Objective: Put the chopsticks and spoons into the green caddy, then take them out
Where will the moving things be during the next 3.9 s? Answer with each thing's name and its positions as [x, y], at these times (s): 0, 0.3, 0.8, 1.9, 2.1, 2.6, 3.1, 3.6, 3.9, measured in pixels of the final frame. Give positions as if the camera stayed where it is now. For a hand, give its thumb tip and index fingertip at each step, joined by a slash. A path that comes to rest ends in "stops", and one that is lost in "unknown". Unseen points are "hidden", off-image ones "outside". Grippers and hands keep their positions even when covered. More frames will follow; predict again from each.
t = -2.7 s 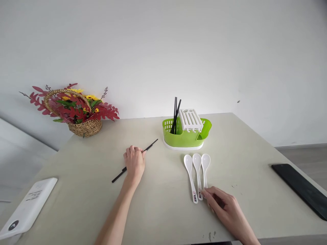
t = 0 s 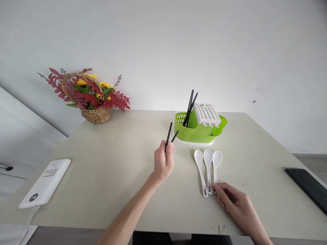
pair of black chopsticks: [168, 144] [175, 148] [195, 167] [202, 162] [205, 159] [225, 101] [186, 107] [184, 109] [182, 110]
left hand: [169, 144]/[170, 153] [181, 149]/[175, 157] [192, 168]/[192, 171] [200, 173]/[197, 169] [201, 173]/[199, 166] [169, 147]/[170, 138] [156, 138]/[161, 140] [149, 135]/[155, 139] [146, 134]/[150, 141]
right hand: [215, 188]/[212, 190] [215, 188]/[212, 192] [218, 189]/[214, 187] [205, 158]/[204, 168] [206, 155]/[205, 165] [248, 84]/[227, 104] [185, 91]/[186, 104] [183, 100]/[186, 107] [186, 92]/[186, 84]

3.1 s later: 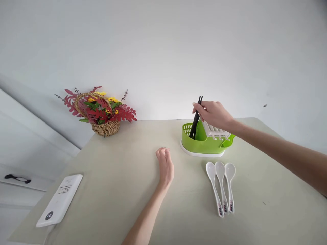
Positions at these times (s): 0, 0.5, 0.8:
left hand: [166, 150]/[170, 152] [158, 147]/[164, 150] [156, 146]/[160, 153]
right hand: [193, 103]/[195, 116] [191, 111]/[194, 117] [194, 104]/[194, 95]

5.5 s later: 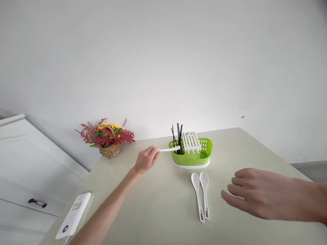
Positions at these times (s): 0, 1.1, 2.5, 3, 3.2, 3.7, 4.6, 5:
white spoon: [165, 150] [172, 139] stops
white spoon: [205, 191] [205, 191] [205, 191] [208, 190] [211, 191] [215, 200] [204, 196] [168, 168]
left hand: [159, 153]/[160, 152] [175, 144]/[171, 140] [165, 174]/[162, 165] [165, 174]/[163, 166] [166, 176]/[165, 168] [171, 207]/[174, 201] [201, 190]/[202, 191] [154, 163]/[156, 163]

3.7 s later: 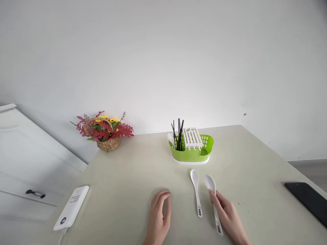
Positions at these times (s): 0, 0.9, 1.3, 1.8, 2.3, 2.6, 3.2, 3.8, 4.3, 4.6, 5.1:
white spoon: [214, 197] [203, 194] [167, 165] [167, 139] [173, 144] stops
left hand: [169, 202]/[172, 196] [200, 187]/[201, 187] [154, 160]/[155, 159] [161, 137]/[160, 134] [174, 146]/[174, 142] [172, 143]/[175, 141] [165, 149]/[161, 146] [169, 180]/[171, 184] [171, 183]/[173, 186] stops
right hand: [210, 194]/[218, 209] [203, 203]/[212, 219] [204, 205]/[207, 214] [204, 204]/[208, 216] [202, 204]/[208, 216] [202, 203]/[208, 215] [202, 202]/[209, 214] [198, 193]/[202, 203] [198, 197]/[205, 208] [199, 201]/[210, 213] [199, 201]/[197, 208]

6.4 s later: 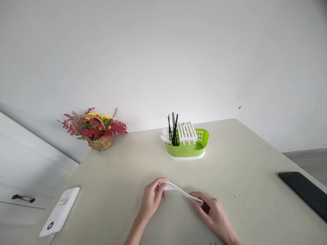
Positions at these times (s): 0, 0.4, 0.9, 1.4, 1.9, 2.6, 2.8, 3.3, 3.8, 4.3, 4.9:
white spoon: [179, 189] [144, 141] [169, 138] [171, 143] [169, 147] stops
left hand: [165, 182]/[168, 183] [134, 145]/[134, 142] [162, 139]/[169, 135] [168, 148]/[171, 138] [147, 158]/[146, 155] [158, 172]/[162, 171] stops
right hand: [192, 200]/[189, 202] [192, 199]/[189, 201] [193, 198]/[191, 203] [193, 198]/[193, 204] [193, 198]/[193, 204] [193, 197]/[195, 203] [193, 198]/[195, 202] [194, 197]/[195, 202] [194, 197]/[195, 202] [194, 197]/[195, 202] [192, 180]/[201, 162]

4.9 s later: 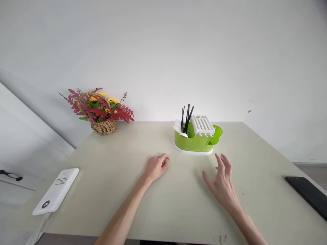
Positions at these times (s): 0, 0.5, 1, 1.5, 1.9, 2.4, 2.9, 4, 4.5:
green utensil caddy: [197, 137] [201, 135] [226, 129] [229, 129] stops
right hand: [204, 171]/[214, 154] [206, 145]/[215, 139] [232, 136]/[242, 134] [213, 155]/[220, 149] [200, 159]/[207, 150] [197, 156]/[203, 147] [196, 154]/[201, 145] [200, 154]/[200, 147] [201, 155]/[200, 148]

